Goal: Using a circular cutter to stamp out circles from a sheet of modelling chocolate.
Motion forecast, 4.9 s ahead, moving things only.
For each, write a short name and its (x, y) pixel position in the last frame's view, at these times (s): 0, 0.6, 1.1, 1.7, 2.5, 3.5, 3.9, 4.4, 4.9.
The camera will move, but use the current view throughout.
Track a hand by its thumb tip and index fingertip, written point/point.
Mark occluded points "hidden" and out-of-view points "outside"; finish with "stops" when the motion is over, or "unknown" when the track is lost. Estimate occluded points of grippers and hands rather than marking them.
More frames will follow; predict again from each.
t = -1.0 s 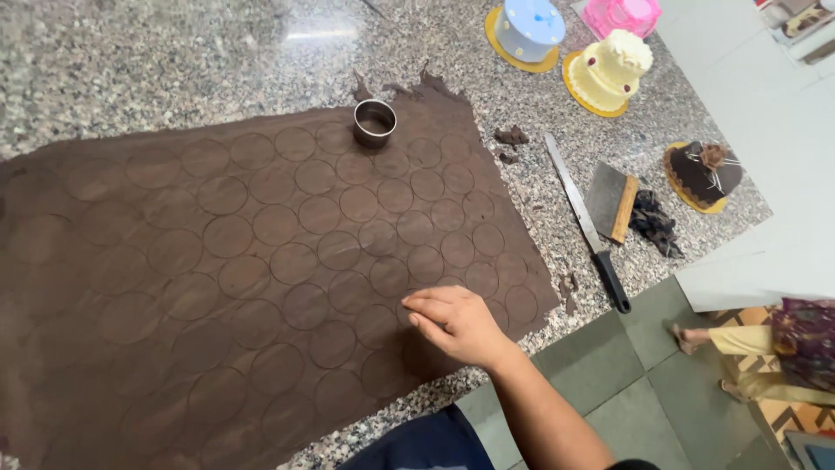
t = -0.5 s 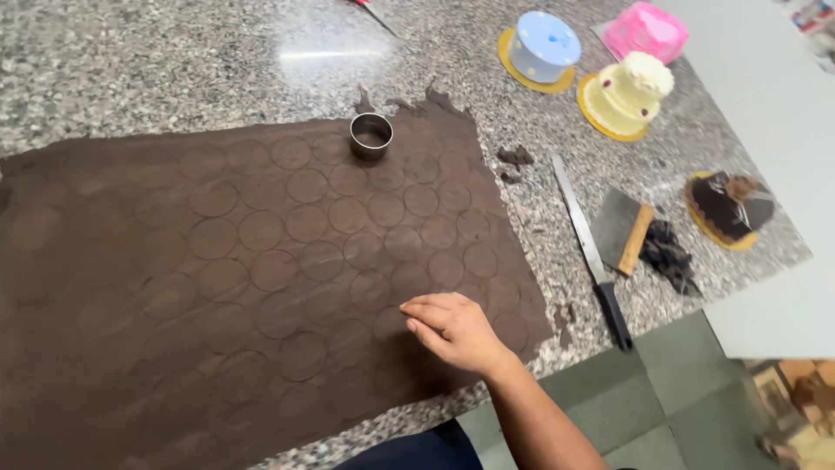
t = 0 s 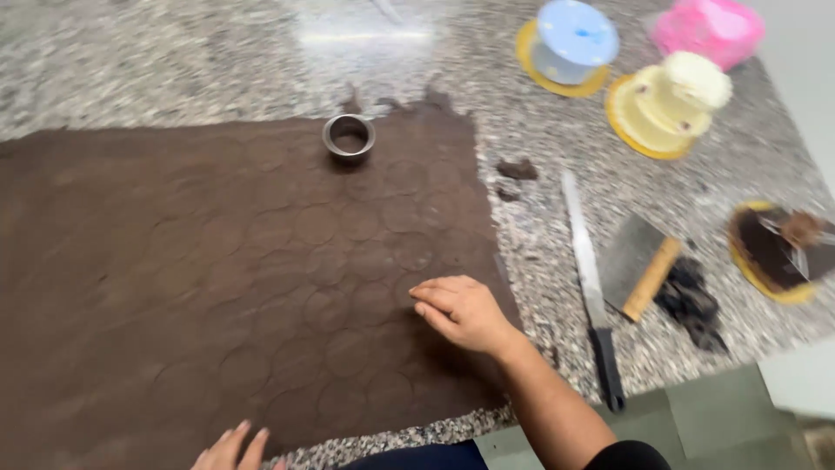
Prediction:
round metal cutter: (348, 138) (348, 138) (348, 138) (342, 121) (391, 112) (382, 115) (381, 116) (378, 112) hidden
left hand: (277, 454)/(260, 431) (303, 432)/(284, 407) (317, 438)/(307, 420) (319, 432)/(306, 415) (315, 427)/(303, 416) (317, 430)/(304, 417) (315, 431)/(304, 414) (319, 431)/(306, 417) (318, 441)/(305, 427)
right hand: (420, 309)/(414, 294) (398, 224)/(398, 200) (328, 80)/(345, 21) (352, 150)/(358, 105) (394, 138)/(409, 93) (386, 144)/(402, 98) (387, 143)/(402, 99) (390, 130)/(403, 84) (366, 115)/(379, 79)

